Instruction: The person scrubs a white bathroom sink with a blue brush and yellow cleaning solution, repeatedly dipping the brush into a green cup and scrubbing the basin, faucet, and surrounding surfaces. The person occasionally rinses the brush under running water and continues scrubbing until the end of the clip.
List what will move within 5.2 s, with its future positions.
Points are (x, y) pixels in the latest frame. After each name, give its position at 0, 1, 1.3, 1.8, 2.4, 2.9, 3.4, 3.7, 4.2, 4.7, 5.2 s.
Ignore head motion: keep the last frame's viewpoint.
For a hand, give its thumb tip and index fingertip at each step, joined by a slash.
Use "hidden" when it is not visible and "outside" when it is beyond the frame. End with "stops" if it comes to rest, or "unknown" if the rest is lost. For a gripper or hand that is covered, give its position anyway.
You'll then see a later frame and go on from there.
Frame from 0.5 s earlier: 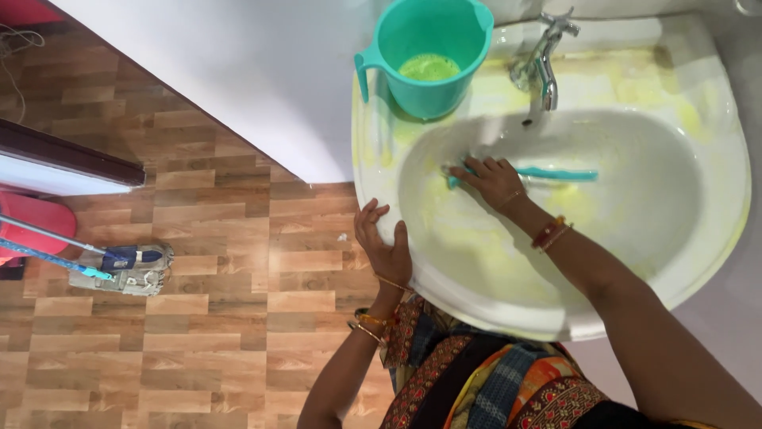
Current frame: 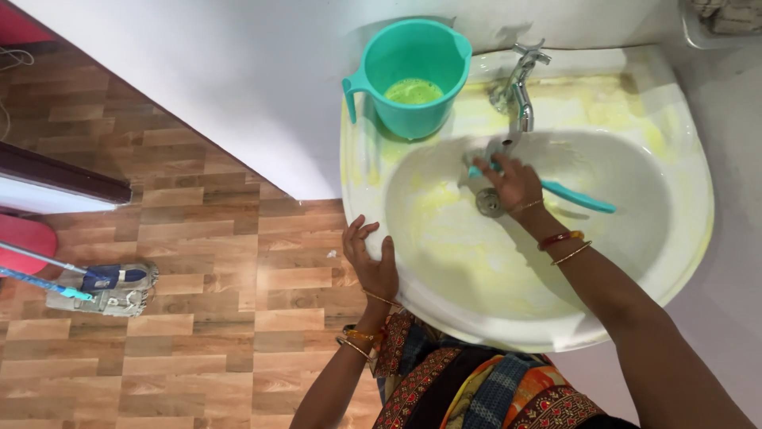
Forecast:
teal long-handled scrub brush: (539, 185) (615, 172) (682, 196) (696, 158) (605, 227) (578, 233) (579, 224) (506, 212) (552, 250) (541, 260) (431, 207)
left hand: (390, 241)/(378, 227) (412, 229)/(396, 200) (412, 225)/(396, 202) (409, 225)/(394, 204) (407, 224)/(397, 202) (404, 224)/(402, 204) (403, 229)/(401, 212) (399, 228)/(383, 210) (385, 232)/(369, 216) (357, 253)/(354, 221) (310, 275)/(339, 246)
right hand: (500, 176)/(478, 159) (571, 160)/(542, 143) (630, 207)/(602, 183) (642, 192)/(613, 174) (539, 247)/(528, 227) (518, 251)/(500, 229) (506, 239)/(504, 218) (451, 224)/(442, 203) (535, 288)/(501, 280) (505, 302)/(471, 290) (377, 226)/(349, 207)

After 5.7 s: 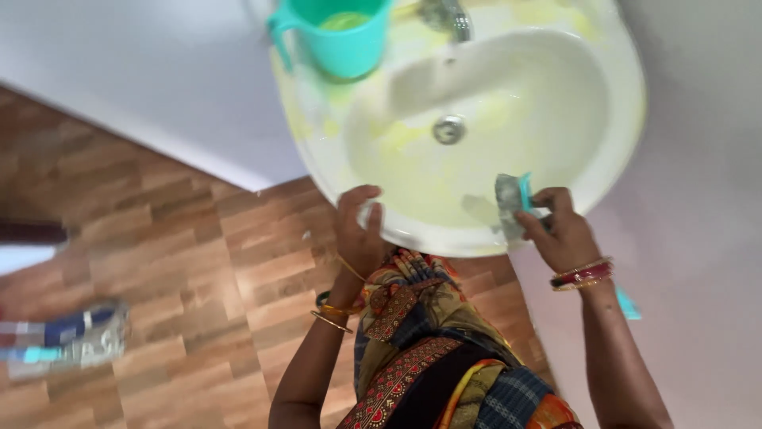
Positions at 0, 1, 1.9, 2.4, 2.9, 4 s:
teal long-handled scrub brush: (571, 244) (523, 271) (453, 205) (524, 173) (525, 178) (450, 125)
left hand: (378, 211)/(378, 197) (434, 230)/(441, 198) (346, 177)/(351, 159) (352, 179)/(356, 166) (358, 176)/(360, 165) (459, 194)/(469, 161)
right hand: (517, 222)/(532, 208) (563, 296)/(554, 265) (470, 186)/(473, 198) (503, 188)/(509, 192) (510, 196)/(514, 192) (522, 171)/(509, 158)

